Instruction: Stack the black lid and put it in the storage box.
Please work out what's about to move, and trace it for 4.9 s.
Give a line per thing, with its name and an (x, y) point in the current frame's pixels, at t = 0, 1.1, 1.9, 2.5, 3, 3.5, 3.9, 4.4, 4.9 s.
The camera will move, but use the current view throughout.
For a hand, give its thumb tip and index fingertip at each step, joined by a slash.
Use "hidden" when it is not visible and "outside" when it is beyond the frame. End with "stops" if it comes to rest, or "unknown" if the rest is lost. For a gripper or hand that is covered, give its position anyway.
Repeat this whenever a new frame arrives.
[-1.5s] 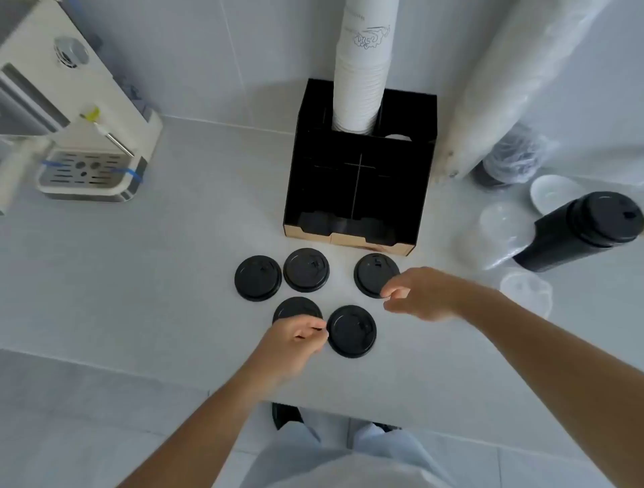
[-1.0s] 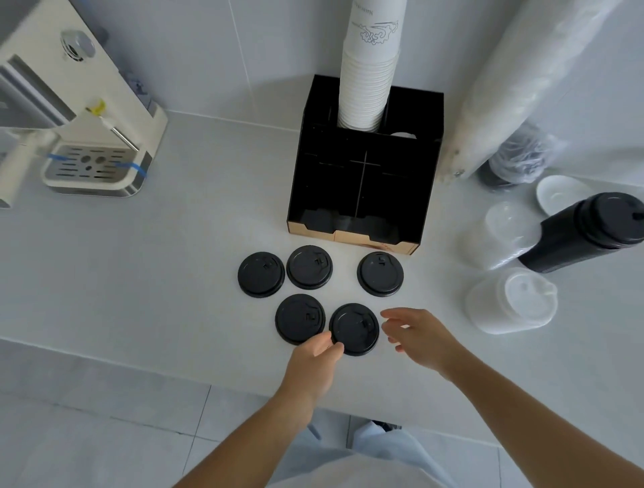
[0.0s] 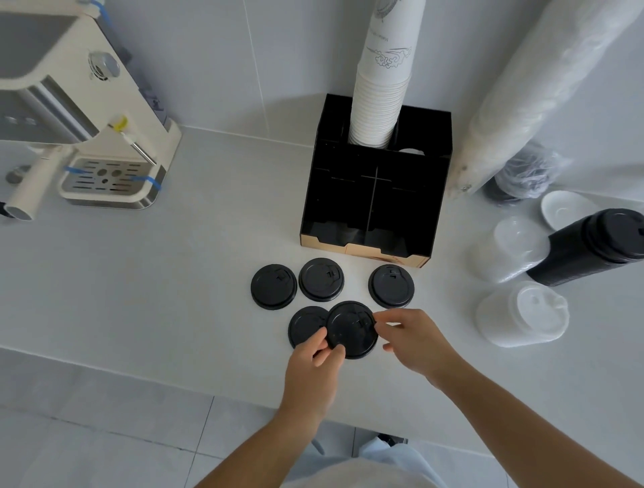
black cup lid: (351, 329) (311, 328) (305, 328) (271, 285) (266, 281) (264, 286) (267, 284) (310, 274) (318, 275)
left hand: (342, 348)/(349, 349) (293, 331)/(298, 317) (285, 333)/(292, 321) (254, 292)/(251, 274) (254, 290)/(251, 275) (249, 291)/(248, 277) (248, 293)/(247, 274) (293, 275)/(296, 259) (300, 278)/(308, 264)
right hand: (381, 323)/(370, 317) (336, 339)/(322, 331) (329, 338)/(317, 331) (292, 283)/(289, 276) (283, 270)/(284, 274) (281, 266)/(281, 278) (294, 273)/(289, 283) (340, 275)/(324, 273) (344, 269)/(342, 285)

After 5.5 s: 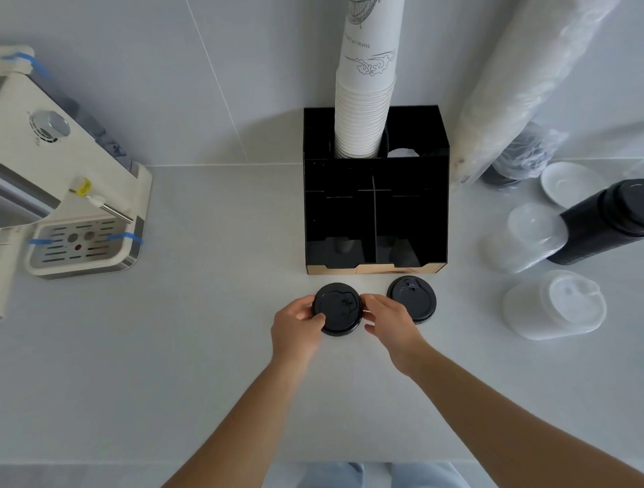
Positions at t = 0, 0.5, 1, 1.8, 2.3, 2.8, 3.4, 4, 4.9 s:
black cup lid: (337, 308) (389, 302) (408, 314) (410, 297) (409, 299) (412, 299) (369, 239) (341, 231) (341, 232)
left hand: (321, 317)/(320, 300) (382, 314)/(361, 282) (392, 303)/(384, 299) (400, 291)/(402, 304) (400, 293)/(397, 312) (400, 301)/(407, 296) (352, 249)/(346, 236) (309, 214)/(323, 226) (317, 200)/(332, 222)
right hand: (367, 301)/(358, 313) (411, 309)/(408, 287) (425, 313)/(424, 290) (429, 285)/(433, 281) (429, 289)/(430, 300) (437, 290)/(433, 294) (396, 232)/(394, 225) (363, 202)/(358, 219) (355, 198)/(350, 220)

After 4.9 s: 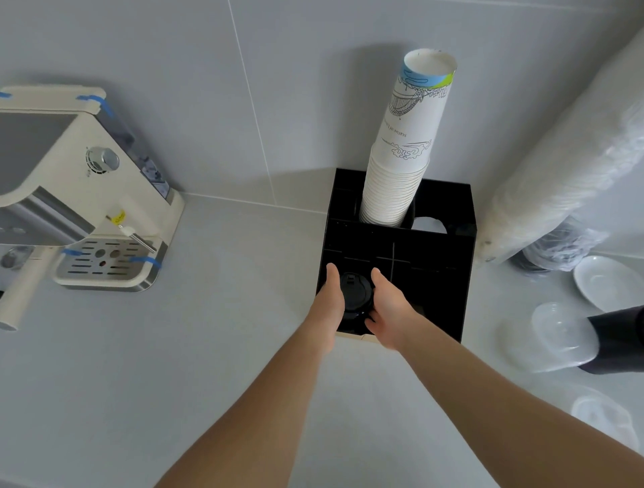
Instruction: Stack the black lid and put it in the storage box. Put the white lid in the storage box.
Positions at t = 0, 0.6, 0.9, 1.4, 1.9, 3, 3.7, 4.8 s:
stack of white lids: (599, 418) (599, 418) (599, 418) (599, 418) (599, 418) (599, 418) (594, 433) (632, 433)
left hand: (333, 263)/(345, 282) (342, 263)/(343, 285) (343, 260)/(340, 285) (339, 259)/(341, 287) (293, 276)/(316, 283) (582, 377)/(575, 363) (586, 417)/(553, 399) (635, 435)/(601, 412)
right hand: (372, 266)/(364, 282) (366, 270)/(361, 288) (365, 269)/(361, 287) (369, 270)/(364, 293) (420, 272)/(391, 284) outside (630, 440)/(604, 414) outside/(608, 405)

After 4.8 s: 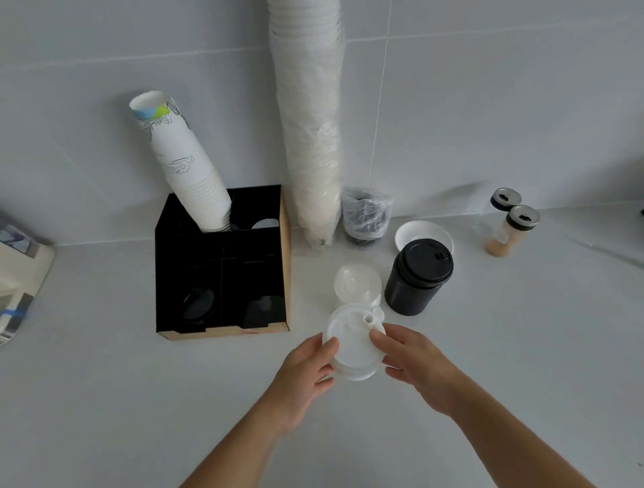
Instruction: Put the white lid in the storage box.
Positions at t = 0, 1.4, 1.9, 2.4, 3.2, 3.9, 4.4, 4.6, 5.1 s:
stack of white lids: (354, 341) (226, 173) (246, 185) (254, 198) (254, 205) stops
left hand: (339, 340)/(343, 333) (205, 167)/(212, 174) (228, 175)/(238, 186) (238, 201)/(244, 204) (241, 214)/(239, 205) (165, 206)/(184, 200) (194, 250)/(221, 244) (245, 261)/(267, 261) (311, 284)/(313, 285)
right hand: (366, 330)/(364, 328) (233, 161)/(236, 167) (249, 172)/(257, 180) (253, 190)/(261, 190) (256, 212)/(264, 199) (272, 179)/(261, 190) (377, 227)/(353, 235) (417, 251)/(393, 256) (397, 309)/(395, 308)

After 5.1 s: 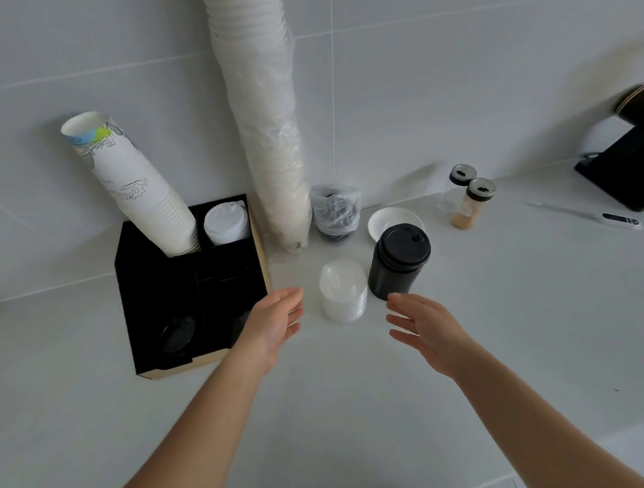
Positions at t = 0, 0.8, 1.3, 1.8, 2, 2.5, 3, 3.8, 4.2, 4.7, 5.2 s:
stack of translucent lids: (343, 290) (343, 290) (341, 295) (319, 300) (297, 302) (222, 313) (222, 310) (233, 309) (235, 304) stops
left hand: (302, 291)/(304, 291) (334, 285)/(323, 289) (331, 297)/(334, 296) (307, 313)/(304, 300) (281, 315)/(281, 306) (216, 330)/(221, 316) (211, 320)/(221, 319) (229, 317)/(229, 319) (228, 308)/(230, 318) (234, 300)/(233, 311) (211, 315)/(215, 314)
right hand: (390, 299)/(388, 299) (354, 288)/(361, 287) (354, 297)/(358, 295) (336, 308)/(335, 299) (317, 308)/(312, 297) (234, 301)/(231, 292) (234, 298)/(228, 292) (242, 294)/(243, 274) (263, 284)/(251, 273) (264, 297)/(257, 287) (280, 271)/(281, 263)

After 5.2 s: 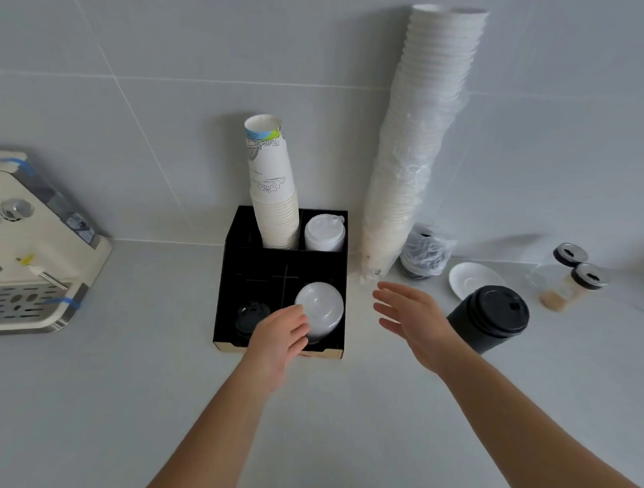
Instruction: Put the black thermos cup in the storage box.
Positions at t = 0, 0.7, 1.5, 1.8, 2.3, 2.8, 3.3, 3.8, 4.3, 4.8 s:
black thermos cup: (489, 318) (489, 318) (489, 318) (488, 321) (485, 322) (484, 319) (482, 323) (489, 326) (469, 327) (379, 320)
left hand: (303, 313)/(306, 313) (412, 301)/(422, 301) (490, 298)/(476, 289) (490, 305)/(480, 295) (481, 306)/(476, 297) (495, 297)/(477, 312) (456, 297)/(447, 322) (460, 302)/(455, 327) (433, 316)/(432, 329) (333, 326)/(346, 334)
right hand: (380, 294)/(377, 286) (585, 310)/(559, 303) (524, 315)/(520, 296) (508, 320)/(509, 296) (506, 313)/(505, 297) (506, 309)/(501, 298) (516, 312)/(506, 302) (526, 317)/(512, 308) (508, 317)/(493, 302) (409, 308)/(393, 294)

